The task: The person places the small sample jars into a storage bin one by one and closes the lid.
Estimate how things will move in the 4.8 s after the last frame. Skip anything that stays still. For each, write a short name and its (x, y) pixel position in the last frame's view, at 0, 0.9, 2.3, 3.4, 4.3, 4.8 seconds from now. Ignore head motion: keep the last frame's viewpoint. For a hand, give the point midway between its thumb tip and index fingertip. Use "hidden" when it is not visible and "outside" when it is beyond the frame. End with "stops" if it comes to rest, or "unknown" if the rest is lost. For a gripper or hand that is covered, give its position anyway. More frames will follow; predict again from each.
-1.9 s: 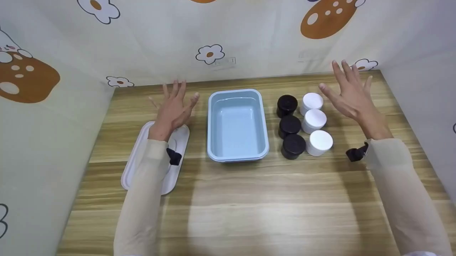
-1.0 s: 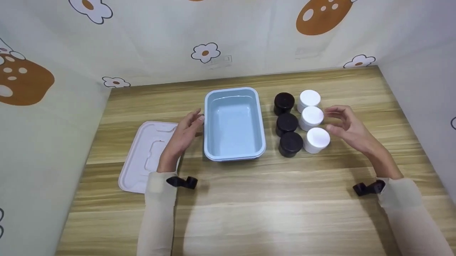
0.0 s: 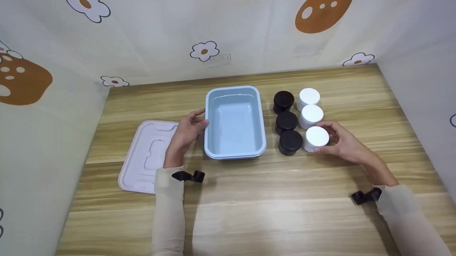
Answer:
white sample jar: (316, 139) (304, 115) (236, 99) (221, 110) stops
right hand: (314, 141) (302, 116) (232, 100) (218, 110) (221, 107) (220, 107)

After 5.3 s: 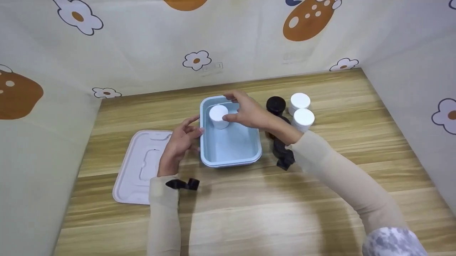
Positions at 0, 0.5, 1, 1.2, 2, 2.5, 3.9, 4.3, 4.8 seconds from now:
white sample jar: (303, 119) (303, 119) (303, 119) (303, 119) (303, 119) (303, 119) (306, 117) (306, 110) (290, 110)
right hand: (221, 108) (258, 102) (299, 100) (308, 103) (310, 118) (306, 121) (305, 118) (304, 110) (287, 111)

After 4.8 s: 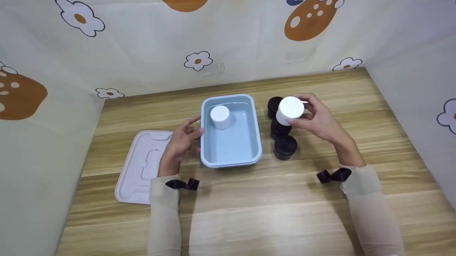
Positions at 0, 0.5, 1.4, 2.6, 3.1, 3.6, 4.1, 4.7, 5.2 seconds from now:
white sample jar: (290, 111) (261, 111) (227, 130) (219, 133) stops
right hand: (288, 112) (258, 111) (225, 131) (228, 121) (252, 114) (283, 103) (296, 103) stops

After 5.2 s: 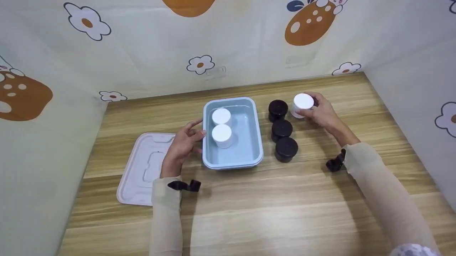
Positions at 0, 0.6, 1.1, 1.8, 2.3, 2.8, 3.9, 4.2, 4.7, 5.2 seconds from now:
white sample jar: (302, 105) (297, 95) (277, 97) (242, 123) (231, 141) (227, 148) (222, 152) stops
right hand: (298, 104) (292, 95) (271, 97) (236, 124) (226, 144) (223, 152) (241, 126) (258, 112) (276, 103) (276, 109)

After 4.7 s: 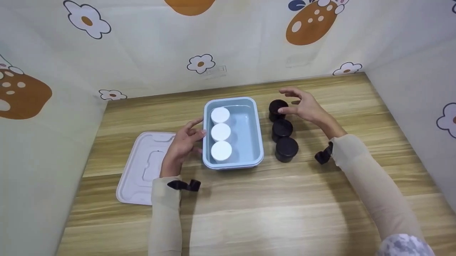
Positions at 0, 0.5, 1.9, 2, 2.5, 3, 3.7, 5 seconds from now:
black sample jar: (278, 110) (278, 110) (271, 97) (267, 97) (249, 101) (241, 109) (238, 114) (243, 118)
right hand: (276, 103) (277, 109) (268, 96) (264, 96) (245, 101) (237, 110) (234, 117) (276, 109)

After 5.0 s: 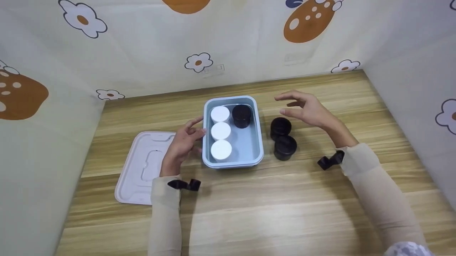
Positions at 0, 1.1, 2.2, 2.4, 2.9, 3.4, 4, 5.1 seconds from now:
black sample jar: (280, 127) (280, 128) (284, 113) (285, 108) (276, 104) (254, 111) (242, 126) (243, 137)
right hand: (275, 107) (283, 129) (283, 115) (282, 109) (273, 105) (250, 113) (236, 128) (253, 124)

